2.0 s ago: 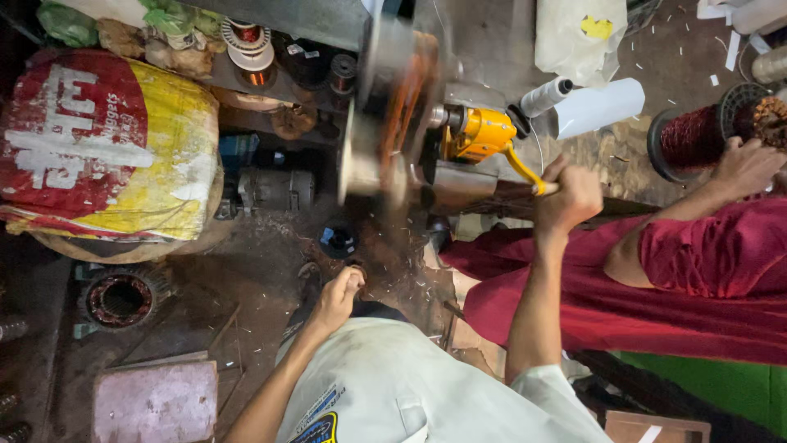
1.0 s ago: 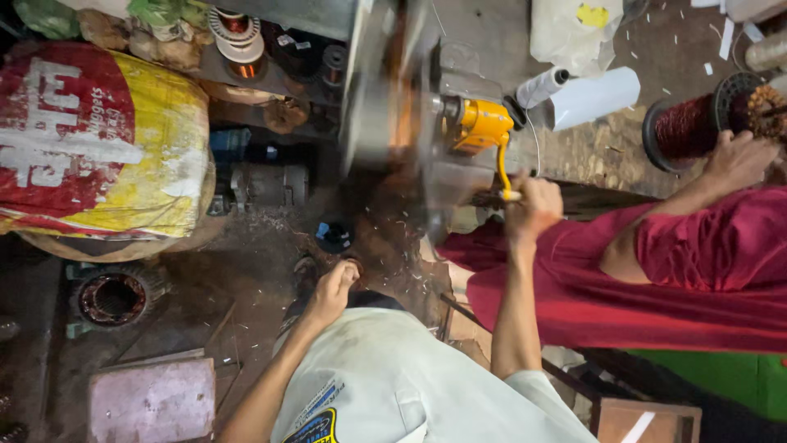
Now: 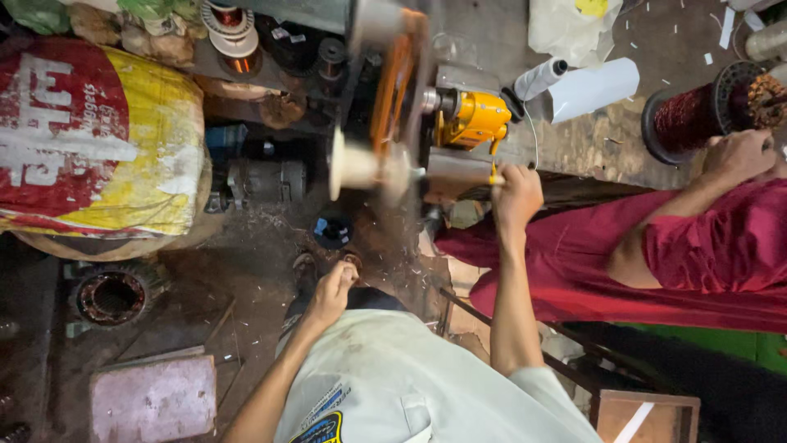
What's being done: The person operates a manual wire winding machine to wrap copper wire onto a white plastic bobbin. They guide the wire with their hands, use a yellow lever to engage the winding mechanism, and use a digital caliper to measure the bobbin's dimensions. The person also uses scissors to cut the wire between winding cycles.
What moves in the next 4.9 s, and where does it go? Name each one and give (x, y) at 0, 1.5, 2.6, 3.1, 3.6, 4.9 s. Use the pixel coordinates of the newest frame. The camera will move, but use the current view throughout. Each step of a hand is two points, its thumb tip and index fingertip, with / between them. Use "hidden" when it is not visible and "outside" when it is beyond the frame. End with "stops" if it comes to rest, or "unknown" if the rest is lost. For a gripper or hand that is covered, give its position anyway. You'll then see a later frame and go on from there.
yellow crank handle: (494, 165) (540, 135) (542, 119) (490, 147) (537, 128) (536, 108)
winding arm with two white bobbins and copper coil: (391, 96) (398, 112) (399, 94) (395, 89) (417, 107) (396, 97)
right hand: (504, 172)/(503, 174) (582, 99)/(575, 121) (572, 90)/(569, 102) (499, 151)/(498, 151) (569, 102)/(567, 118) (560, 80)/(558, 91)

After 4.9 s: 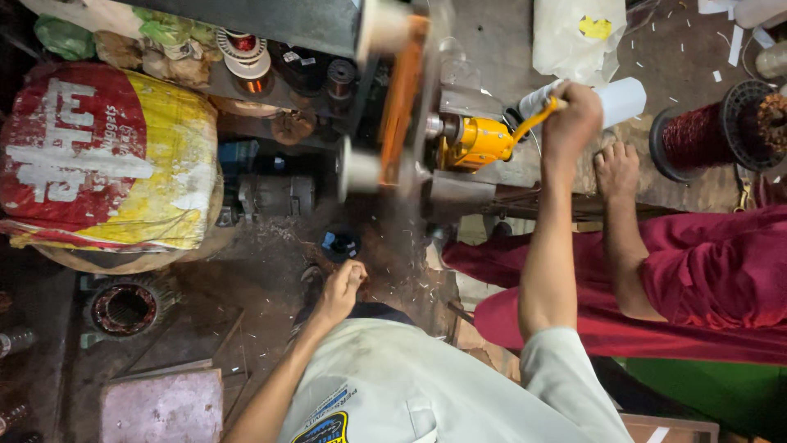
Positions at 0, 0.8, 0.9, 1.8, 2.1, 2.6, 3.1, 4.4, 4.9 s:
yellow crank handle: (536, 118) (501, 173) (503, 189) (537, 129) (536, 113) (502, 146) (504, 148) (508, 160) (515, 164)
winding arm with two white bobbins and copper coil: (400, 108) (420, 109) (403, 119) (415, 115) (413, 131) (393, 99) (396, 95) (422, 82) (422, 106)
right hand: (559, 91)/(557, 102) (504, 186)/(505, 189) (508, 189)/(509, 196) (564, 103)/(575, 117) (550, 91)/(562, 93) (494, 132)/(498, 124) (500, 143)/(501, 144) (508, 188)/(517, 174) (400, 216)/(388, 204)

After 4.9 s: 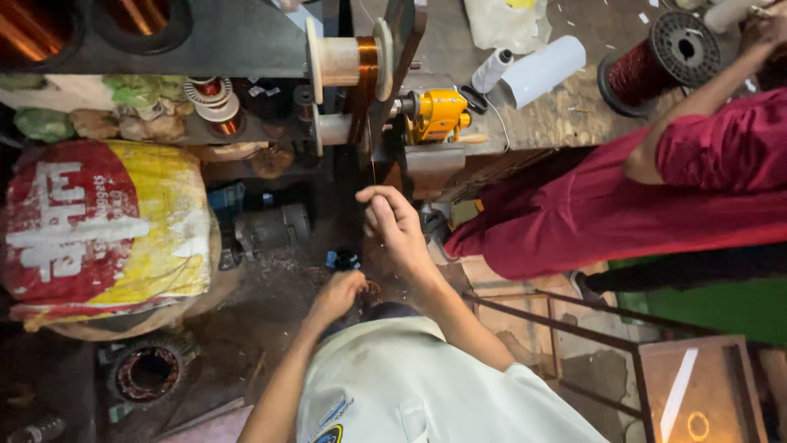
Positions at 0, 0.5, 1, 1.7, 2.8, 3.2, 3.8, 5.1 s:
winding arm with two white bobbins and copper coil: (364, 96) (360, 114) (361, 106) (347, 118) (341, 116) (344, 120) (347, 136) (357, 118)
left hand: (357, 278)/(361, 278) (310, 134)/(331, 141) (356, 162)/(355, 167) (343, 188)/(340, 183) (336, 184)/(329, 154) (346, 176)/(331, 158) (335, 173)/(330, 166) (357, 164)/(347, 144)
right hand: (370, 201)/(357, 194) (364, 251)/(356, 239) (375, 265)/(371, 259) (452, 118)/(449, 113) (480, 59)/(476, 50) (434, 57)/(431, 50) (354, 102)/(356, 94) (391, 121)/(382, 105)

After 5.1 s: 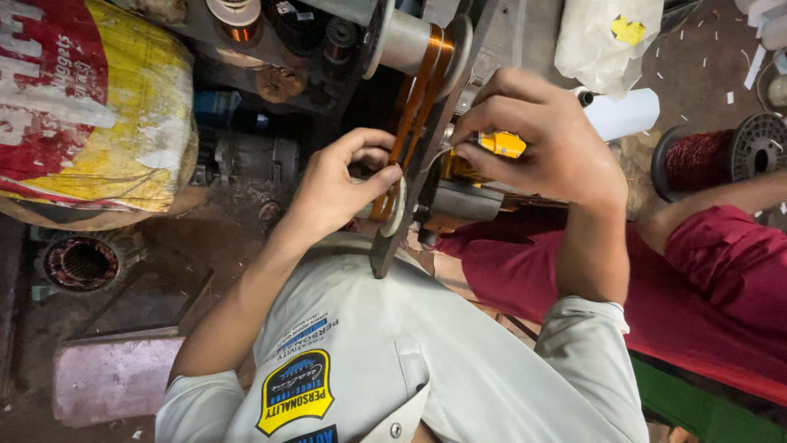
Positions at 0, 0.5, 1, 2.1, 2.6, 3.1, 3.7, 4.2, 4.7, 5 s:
short piece of white string: (435, 158) (416, 135) (408, 137) (405, 150) (402, 125) (399, 128) (418, 129) (412, 138) (410, 143) (396, 137)
left hand: (397, 172)/(392, 141) (394, 170)/(390, 138) (395, 151)/(397, 116) (396, 166)/(389, 113) (391, 134)/(398, 102) (373, 136)/(375, 125) (411, 134)/(414, 116) (407, 144)/(401, 130) (408, 150)/(400, 137) (386, 141)/(383, 126)
right hand: (465, 153)/(464, 134) (443, 125)/(446, 108) (432, 131)/(430, 111) (417, 147)/(414, 131) (423, 130)/(418, 110) (425, 136)/(426, 114) (423, 148)/(426, 124) (419, 148)/(421, 128) (418, 148)/(421, 127) (405, 148)/(406, 129)

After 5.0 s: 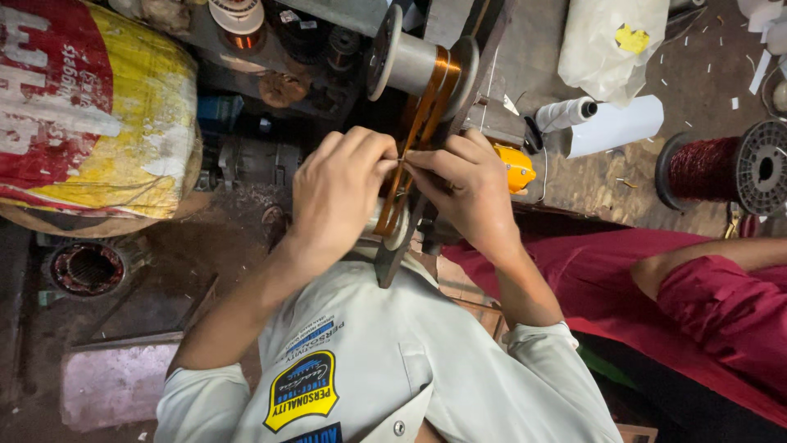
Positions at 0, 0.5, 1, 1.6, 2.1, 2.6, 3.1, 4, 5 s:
short piece of white string: (401, 161) (408, 162) (402, 166) (401, 171) (407, 182) (405, 177) (414, 179) (417, 185) (417, 193)
left hand: (391, 165)/(388, 150) (397, 175)/(392, 165) (388, 171)/(383, 161) (398, 189)/(398, 170) (402, 187)/(396, 178) (388, 169)/(389, 153) (408, 176)/(405, 164) (407, 190)/(402, 177) (413, 196)/(405, 187)
right hand: (410, 172)/(412, 155) (427, 168)/(426, 149) (422, 172)/(424, 155) (409, 168)/(398, 138) (414, 184)/(412, 169) (413, 179)/(415, 165) (417, 182)/(425, 171) (426, 194)/(430, 185) (426, 197)/(428, 183)

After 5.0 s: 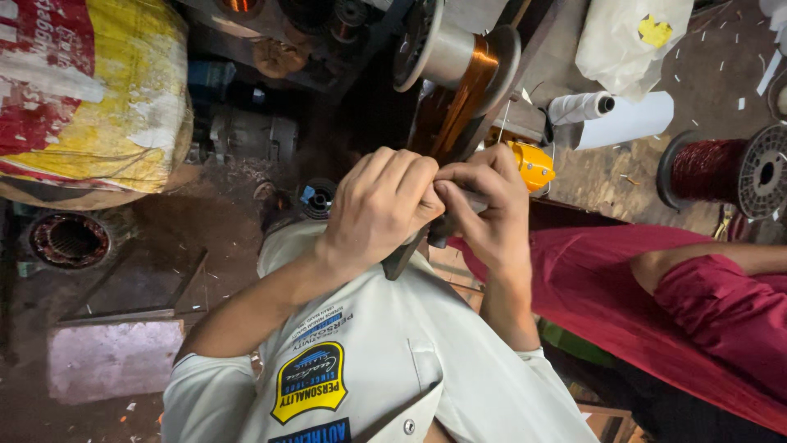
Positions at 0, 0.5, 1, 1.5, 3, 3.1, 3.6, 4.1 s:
black-handled scissors: (540, 114) (540, 114) (526, 101) (524, 106) (381, 229) (378, 217) (377, 208) (354, 203)
short piece of white string: (434, 183) (432, 167) (434, 157) (424, 167) (420, 157) (418, 153) (418, 155) (403, 152)
left hand: (431, 187)/(424, 177) (412, 176)/(416, 151) (403, 170)/(407, 157) (384, 188)/(383, 178) (372, 178)/(365, 166) (372, 178)/(364, 167) (376, 180)/(364, 177) (362, 175)/(347, 179)
right hand: (442, 187)/(446, 173) (451, 179)/(460, 162) (554, 99)/(554, 89) (525, 128)/(536, 109) (402, 295)/(355, 267) (393, 281)/(349, 251) (379, 274)/(347, 234) (346, 291)/(335, 241)

